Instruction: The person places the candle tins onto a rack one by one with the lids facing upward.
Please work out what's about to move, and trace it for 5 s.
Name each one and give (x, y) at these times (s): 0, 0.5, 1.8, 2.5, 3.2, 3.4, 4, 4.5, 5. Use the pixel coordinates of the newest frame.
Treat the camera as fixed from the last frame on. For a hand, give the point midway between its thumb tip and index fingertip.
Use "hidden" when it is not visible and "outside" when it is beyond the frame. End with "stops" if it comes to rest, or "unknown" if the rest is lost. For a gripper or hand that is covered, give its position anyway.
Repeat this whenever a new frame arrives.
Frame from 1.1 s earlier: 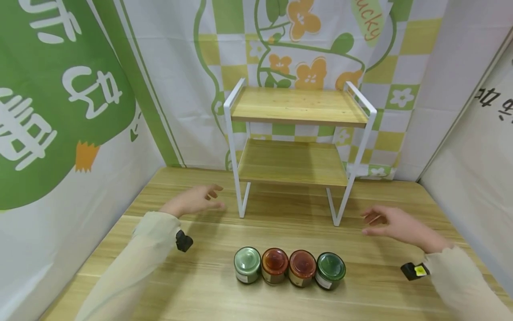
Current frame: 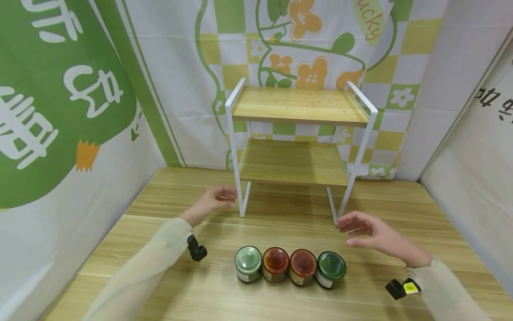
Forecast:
left hand: (229, 198) (231, 200) (234, 205) stops
right hand: (334, 230) (333, 230) (334, 230) (334, 230) (334, 231) (335, 231) (330, 239) (327, 252) (325, 260)

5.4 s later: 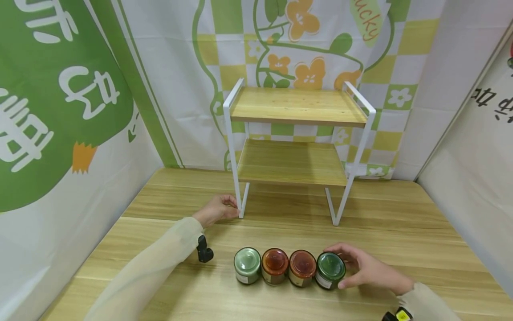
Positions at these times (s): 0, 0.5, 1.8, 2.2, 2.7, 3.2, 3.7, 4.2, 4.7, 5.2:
dark green candle jar: (329, 271) (330, 271) (330, 271) (330, 271) (330, 270) (336, 251) (338, 235) (337, 228) (337, 225) (341, 223)
right hand: (323, 263) (322, 266) (320, 268) (319, 269) (318, 268) (326, 247) (328, 231) (327, 223) (326, 219) (329, 218)

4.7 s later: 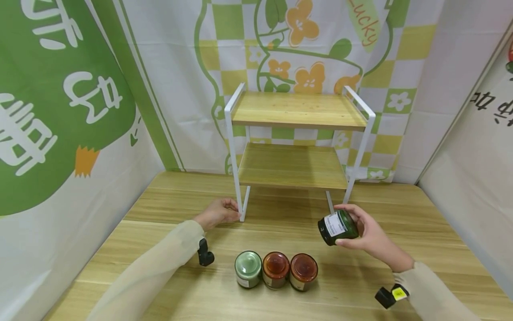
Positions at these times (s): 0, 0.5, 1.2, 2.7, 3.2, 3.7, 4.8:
dark green candle jar: (337, 228) (342, 226) (341, 227) (335, 227) (337, 222) (336, 204) (294, 124)
right hand: (327, 222) (329, 221) (328, 219) (328, 220) (330, 215) (328, 196) (289, 115)

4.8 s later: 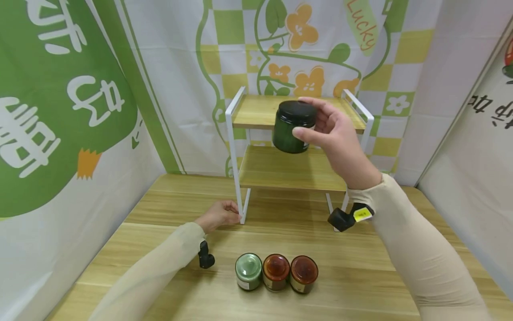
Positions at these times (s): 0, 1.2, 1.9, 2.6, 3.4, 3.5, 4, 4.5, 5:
dark green candle jar: (294, 127) (272, 88) (259, 98) (253, 101) stops
right hand: (289, 118) (265, 80) (252, 90) (247, 94) (246, 95) (246, 95) (246, 95) (259, 81) (296, 92)

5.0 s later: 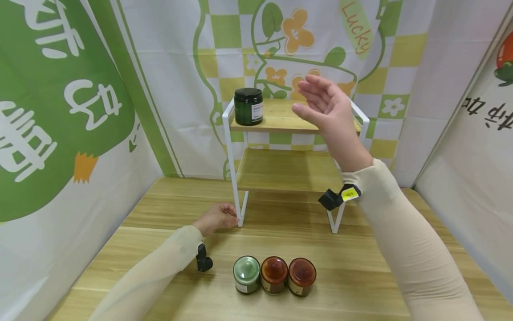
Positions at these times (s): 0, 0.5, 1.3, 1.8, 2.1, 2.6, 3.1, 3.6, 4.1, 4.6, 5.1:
amber candle jar: (301, 276) (301, 276) (301, 276) (301, 276) (301, 276) (302, 277) (302, 277) (302, 277) (302, 277) (305, 266) (312, 249)
right hand: (292, 95) (304, 150) (291, 223) (293, 252) (294, 262) (294, 268) (293, 272) (292, 273) (292, 274) (295, 263) (303, 246)

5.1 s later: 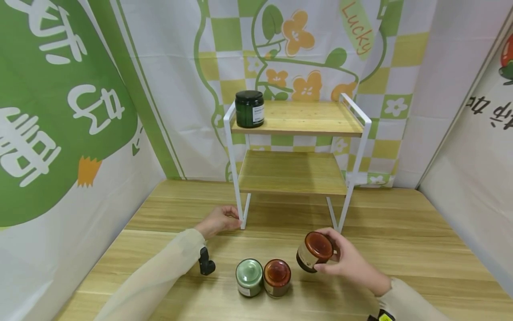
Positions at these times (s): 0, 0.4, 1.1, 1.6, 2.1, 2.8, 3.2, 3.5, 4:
amber candle jar: (315, 251) (316, 249) (317, 243) (317, 240) stops
right hand: (305, 248) (306, 244) (308, 236) (309, 232) (311, 229) (310, 228) (308, 229) stops

